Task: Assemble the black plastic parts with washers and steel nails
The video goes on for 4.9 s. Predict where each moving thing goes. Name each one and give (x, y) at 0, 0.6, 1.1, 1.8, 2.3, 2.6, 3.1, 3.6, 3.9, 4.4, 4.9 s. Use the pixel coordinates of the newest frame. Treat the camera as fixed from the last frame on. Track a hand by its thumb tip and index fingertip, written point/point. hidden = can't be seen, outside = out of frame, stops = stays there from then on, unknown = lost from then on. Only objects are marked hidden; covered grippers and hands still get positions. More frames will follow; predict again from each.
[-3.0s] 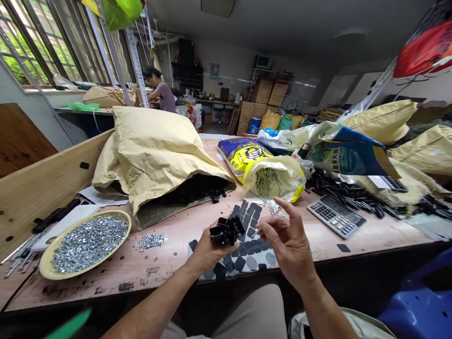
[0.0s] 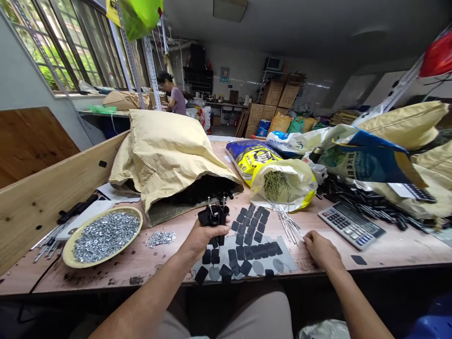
bunch of black plastic parts: (213, 216) (232, 225) (221, 222) (204, 198) (195, 196) (195, 198) (211, 200) (197, 198) (196, 196) (212, 200) (221, 210)
steel nail: (302, 237) (239, 223) hidden hidden hidden hidden hidden hidden hidden hidden hidden
left hand: (232, 229)/(229, 219) (232, 238)/(238, 221) (234, 238)/(232, 221) (214, 206)/(209, 199) (210, 195)/(209, 192) (210, 198)/(209, 194) (219, 210)/(212, 191) (212, 200)/(210, 194) (210, 198)/(208, 193) (210, 210)/(211, 194) (224, 220)/(225, 198)
right hand: (307, 238)/(307, 241) (258, 218)/(254, 220) (252, 218)/(248, 203) (233, 232)/(231, 221) unknown

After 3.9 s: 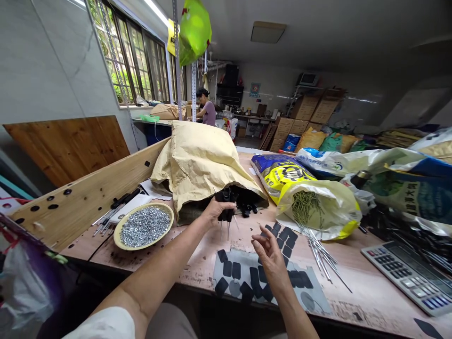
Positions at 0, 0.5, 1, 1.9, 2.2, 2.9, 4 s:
bunch of black plastic parts: (226, 203) (239, 210) (247, 222) (242, 227) stops
black plastic part with nail: hidden hidden hidden (250, 262) (249, 264) (247, 263) outside
left hand: (238, 208)/(236, 202) (235, 219)/(237, 203) (248, 232)/(250, 210) (257, 261)/(261, 261) (254, 261)/(258, 265) (251, 261)/(257, 266) outside/(291, 333)
right hand: (257, 242)/(260, 228) (259, 245)/(260, 232) (268, 250)/(268, 239) (260, 261)/(257, 262) (258, 259)/(254, 264) (258, 262)/(249, 264) (251, 302)/(248, 301)

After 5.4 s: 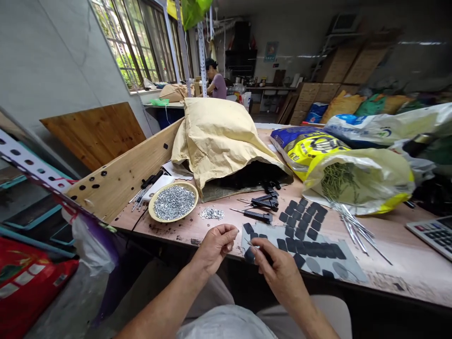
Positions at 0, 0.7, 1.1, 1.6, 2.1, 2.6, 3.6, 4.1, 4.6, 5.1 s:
black plastic part with nail: (251, 254) (253, 251) (252, 254) (255, 255) (257, 253) (258, 252) (253, 252) (330, 309) hidden hidden
black plastic part with nail: (258, 217) (258, 217) (258, 217) (258, 217) (258, 217) (258, 217) (258, 217) (258, 217) (258, 217) (249, 215)
small metal washer: (237, 229) (248, 237) (250, 244) (253, 246) (255, 246) (255, 246) hidden hidden hidden hidden
left hand: (240, 232)/(237, 234) (251, 238)/(247, 239) (253, 240)/(248, 244) (256, 241)/(251, 249) (258, 244)/(255, 243) (257, 244)/(256, 243) (217, 229)/(215, 218) (205, 221)/(209, 219) (209, 218)/(211, 217) (217, 218)/(215, 220)
right hand: (254, 251)/(249, 247) (259, 250)/(252, 248) (258, 253)/(250, 253) (261, 255)/(253, 255) (262, 252)/(255, 257) (263, 252)/(258, 263) (250, 247)/(250, 255) (326, 306)/(326, 308) (328, 277)/(324, 269) (240, 211)/(240, 212)

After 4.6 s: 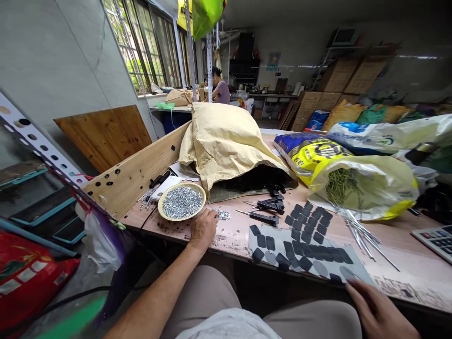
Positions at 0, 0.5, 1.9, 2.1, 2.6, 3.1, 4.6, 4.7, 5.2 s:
black plastic part with nail: (264, 218) (257, 217) (262, 248) (263, 248) (263, 248) hidden hidden hidden hidden
small metal washer: hidden (225, 219) (258, 240) (259, 241) (262, 242) hidden hidden hidden hidden
left hand: (217, 218)/(218, 217) (226, 218)/(224, 220) (263, 242)/(256, 236) (264, 241)/(255, 237) (267, 245)/(259, 230) (257, 237)/(250, 225) (226, 219)/(227, 221) (226, 219)/(227, 221) (234, 219)/(232, 222)
right hand: (337, 279)/(332, 271) (247, 212)/(247, 213) (263, 244)/(260, 250) (265, 246)/(261, 252) (267, 247)/(262, 251) (357, 254)/(349, 253) (376, 318)/(370, 310) (336, 273)/(330, 267) (253, 200)/(252, 201)

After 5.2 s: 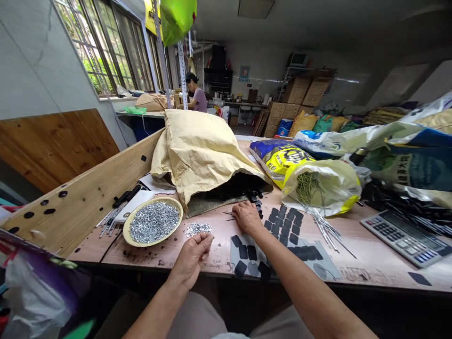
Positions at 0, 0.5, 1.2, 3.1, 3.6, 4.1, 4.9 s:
black plastic part with nail: (240, 214) (242, 258) (245, 260) (250, 260) (258, 258) (254, 263) (243, 268)
small metal washer: (212, 235) (226, 233) (239, 246) hidden hidden hidden hidden
left hand: (215, 237)/(212, 240) (227, 235)/(223, 237) (242, 244)/(237, 244) unknown
right hand: (234, 210)/(233, 212) (239, 243)/(233, 242) (248, 253)/(242, 255) (255, 262)/(252, 260) (262, 261)/(256, 263) (258, 261)/(252, 264) (249, 270)/(249, 275)

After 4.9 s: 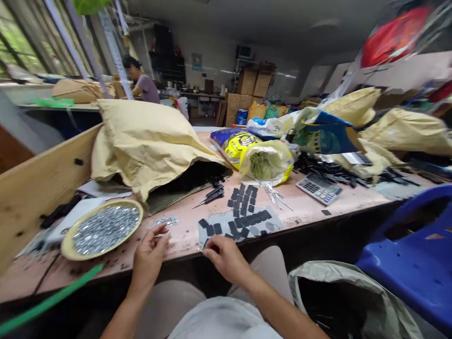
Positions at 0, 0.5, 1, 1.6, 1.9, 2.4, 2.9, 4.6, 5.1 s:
black plastic part with nail: (208, 247) (258, 262) hidden hidden hidden hidden hidden hidden hidden
black plastic part with nail: (213, 198) (213, 198) (213, 198) (210, 210) (204, 241) (204, 247) (206, 250) hidden hidden
small metal washer: hidden hidden hidden (171, 227) (182, 226) (195, 237) (201, 241) hidden hidden
left hand: (171, 234)/(167, 225) (158, 239)/(164, 235) (170, 229)/(173, 231) (171, 229)/(171, 230) (180, 227)/(180, 228) (196, 233)/(194, 238) (202, 241)/(201, 234) (161, 237)/(162, 239) (173, 238)/(171, 238)
right hand: (213, 246)/(213, 250) (253, 261)/(254, 266) (266, 233)/(261, 233) (203, 209)/(203, 212) (197, 228)/(195, 229) (200, 239)/(203, 248) (205, 242)/(209, 251) unknown

